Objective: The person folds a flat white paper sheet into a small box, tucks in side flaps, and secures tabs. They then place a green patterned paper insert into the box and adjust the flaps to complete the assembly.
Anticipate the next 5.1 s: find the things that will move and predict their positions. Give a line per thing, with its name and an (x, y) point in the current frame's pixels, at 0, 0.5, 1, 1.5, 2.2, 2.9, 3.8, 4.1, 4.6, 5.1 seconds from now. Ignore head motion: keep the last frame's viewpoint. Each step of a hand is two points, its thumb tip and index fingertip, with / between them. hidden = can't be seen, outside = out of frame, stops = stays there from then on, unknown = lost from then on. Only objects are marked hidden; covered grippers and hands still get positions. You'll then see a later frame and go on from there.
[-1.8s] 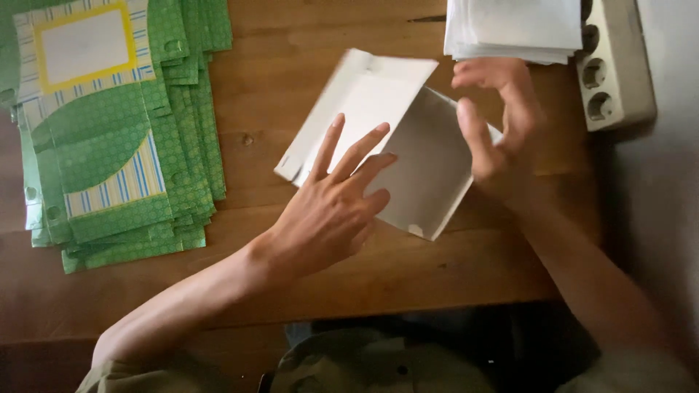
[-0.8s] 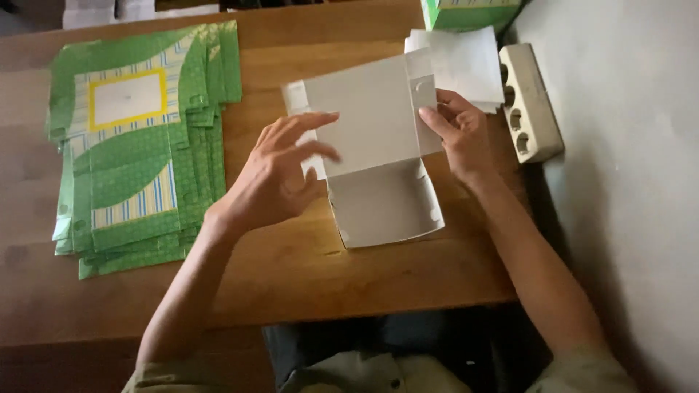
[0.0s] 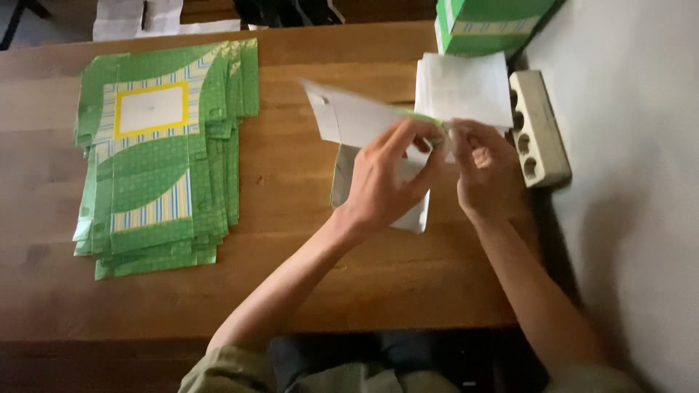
green patterned cardboard box with white interior: (380, 153) (376, 146) (373, 138) (374, 157) (373, 151) (370, 150) (370, 152) (368, 149) (367, 148) (380, 156)
left hand: (447, 150)/(442, 137) (415, 150)/(408, 138) (412, 154)/(410, 145) (421, 158)/(419, 147) (420, 157)/(417, 153) (418, 159)/(419, 147) (425, 160)/(424, 152) (422, 158)/(424, 150) (432, 162)/(435, 143) (319, 143)/(280, 95)
right hand: (453, 131)/(452, 123) (448, 143)/(450, 135) (440, 139)/(435, 138) (430, 154)/(440, 147) (435, 156)/(443, 154) (436, 155)/(441, 153) (443, 156)/(444, 154) (435, 153)/(435, 152) (439, 146)/(440, 144) (467, 127)/(468, 118)

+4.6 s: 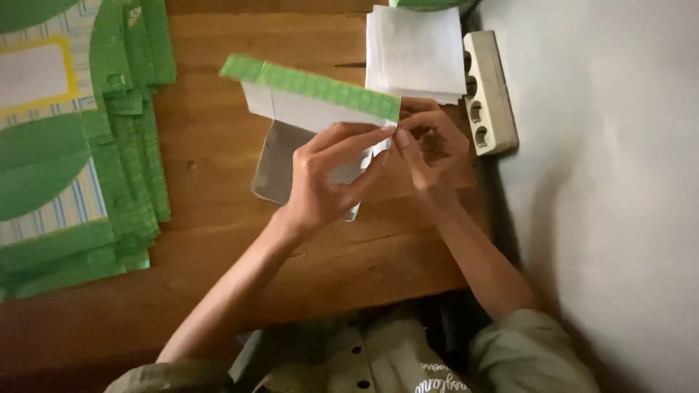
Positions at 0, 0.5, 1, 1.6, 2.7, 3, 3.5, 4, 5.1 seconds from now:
green patterned cardboard box with white interior: (317, 136) (331, 138) (327, 132) (354, 164) (358, 150) stops
left hand: (390, 152)/(394, 132) (258, 131)/(198, 72) (266, 144)/(258, 140) (309, 178)/(306, 173) (312, 186)/(313, 182) (317, 187)/(318, 187) (311, 186)/(316, 189) (315, 189)/(318, 194) (309, 184)/(316, 189)
right hand: (397, 131)/(397, 127) (425, 107)/(426, 95) (404, 78)/(410, 70) (396, 92)/(428, 78) (356, 154)/(364, 149) (344, 167)/(349, 169) (339, 173)/(350, 170) (338, 174)/(348, 172) (335, 175)/(342, 176)

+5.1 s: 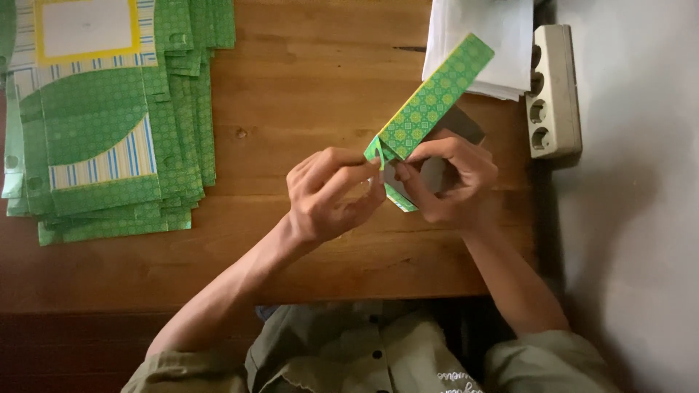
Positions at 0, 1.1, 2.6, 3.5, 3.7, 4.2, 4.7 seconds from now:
green patterned cardboard box with white interior: (424, 131) (421, 123) (415, 132) (387, 151) (385, 159) (389, 155) (402, 157)
left hand: (370, 164)/(379, 169) (371, 162)/(374, 176) (355, 134)/(348, 133) (372, 132)/(348, 71) (369, 136)/(363, 98) (372, 131)/(317, 75) (380, 127)/(361, 94)
right hand: (398, 158)/(407, 160) (393, 158)/(404, 159) (456, 144)/(437, 138) (445, 99)/(434, 83) (436, 106)/(456, 144) (483, 74)/(479, 69) (455, 74)/(455, 68)

